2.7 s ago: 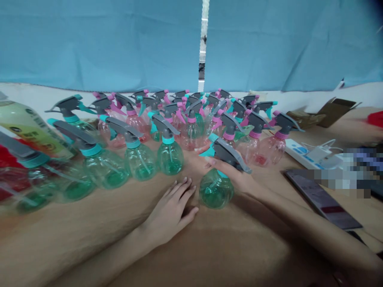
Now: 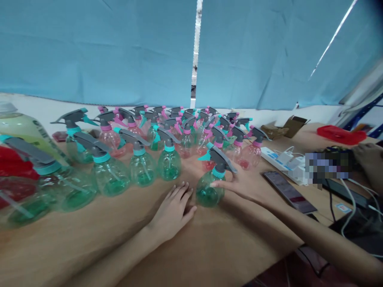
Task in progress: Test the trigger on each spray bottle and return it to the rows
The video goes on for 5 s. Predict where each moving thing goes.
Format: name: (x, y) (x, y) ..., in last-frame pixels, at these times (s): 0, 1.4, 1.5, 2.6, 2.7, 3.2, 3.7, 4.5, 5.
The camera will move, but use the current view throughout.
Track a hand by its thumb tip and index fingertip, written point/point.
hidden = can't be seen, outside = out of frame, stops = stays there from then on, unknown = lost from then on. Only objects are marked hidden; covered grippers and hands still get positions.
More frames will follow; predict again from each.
green spray bottle: (213, 180) (195, 158) (194, 158) (195, 154) stops
pink spray bottle: (217, 147) (217, 147) (217, 147) (217, 147) (217, 147) (217, 151) (232, 181) (229, 193) (222, 176)
left hand: (195, 207)/(193, 190) (189, 205)/(189, 192) (189, 205)/(189, 191) (190, 200)/(192, 186) (190, 199)/(192, 186) (193, 196)/(193, 186) (217, 206)/(207, 178) (232, 217)/(221, 182) (203, 211)/(199, 191)

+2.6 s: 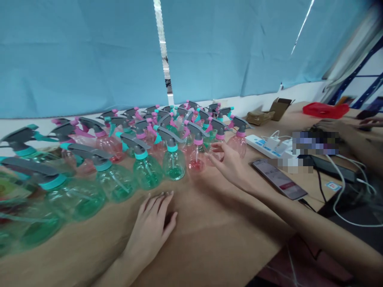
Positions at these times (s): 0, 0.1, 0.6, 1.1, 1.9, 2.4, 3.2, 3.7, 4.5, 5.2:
pink spray bottle: (197, 151) (197, 151) (197, 151) (210, 186) (206, 202) (195, 186) (189, 179) stops
left hand: (172, 212)/(174, 195) (172, 211)/(173, 195) (174, 208)/(174, 195) (202, 212)/(189, 183) (217, 224)/(202, 186) (189, 219)/(184, 197) stops
right hand: (209, 154)/(211, 146) (206, 153)/(209, 142) (194, 152)/(203, 138) (207, 193)/(213, 175) (191, 186)/(188, 181) (181, 171)/(181, 168) (180, 164)/(181, 167) (181, 159)/(183, 168) (181, 164)/(179, 163) (182, 163)/(179, 162)

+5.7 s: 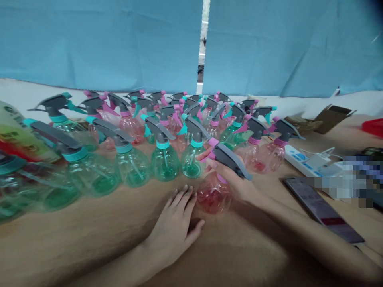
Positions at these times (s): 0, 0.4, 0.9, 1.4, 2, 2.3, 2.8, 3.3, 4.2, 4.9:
right hand: (209, 163)/(204, 162) (208, 163)/(206, 164) (210, 162)/(213, 169) (213, 161)/(217, 172) (211, 165)/(207, 162) (211, 165)/(206, 162) (211, 165)/(206, 162) (211, 165)/(206, 161) (213, 161)/(219, 173) (211, 163)/(209, 163)

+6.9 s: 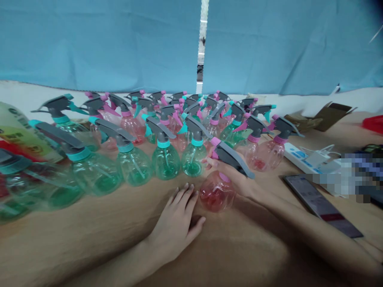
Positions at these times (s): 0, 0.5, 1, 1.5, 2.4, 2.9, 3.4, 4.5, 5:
pink spray bottle: (219, 183) (221, 184) (219, 184) (219, 184) (219, 185) (219, 185) hidden (218, 185) (227, 175)
right hand: (209, 162)/(210, 163) (212, 160)/(219, 173) (211, 164)/(205, 159) (211, 164)/(205, 161) (214, 168)/(209, 165) (217, 169)/(210, 164) unknown

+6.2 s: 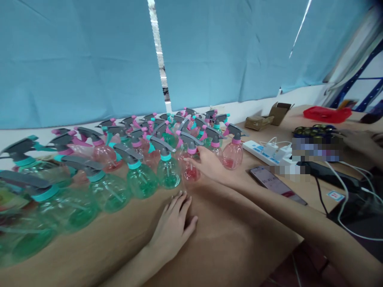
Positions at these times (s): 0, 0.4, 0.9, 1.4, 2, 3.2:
pink spray bottle: (215, 151) (215, 151) (214, 152) (224, 170) (192, 220) (164, 207)
left hand: (193, 217)/(191, 200) (210, 207)/(207, 191) (220, 198)/(216, 185) (215, 195)/(210, 180) (201, 240)/(188, 198) (175, 240)/(167, 215)
right hand: (187, 159)/(193, 152) (217, 158)/(218, 152) (209, 152)/(215, 143) (220, 174)/(227, 161) (182, 225)/(184, 198) (155, 185)/(152, 181)

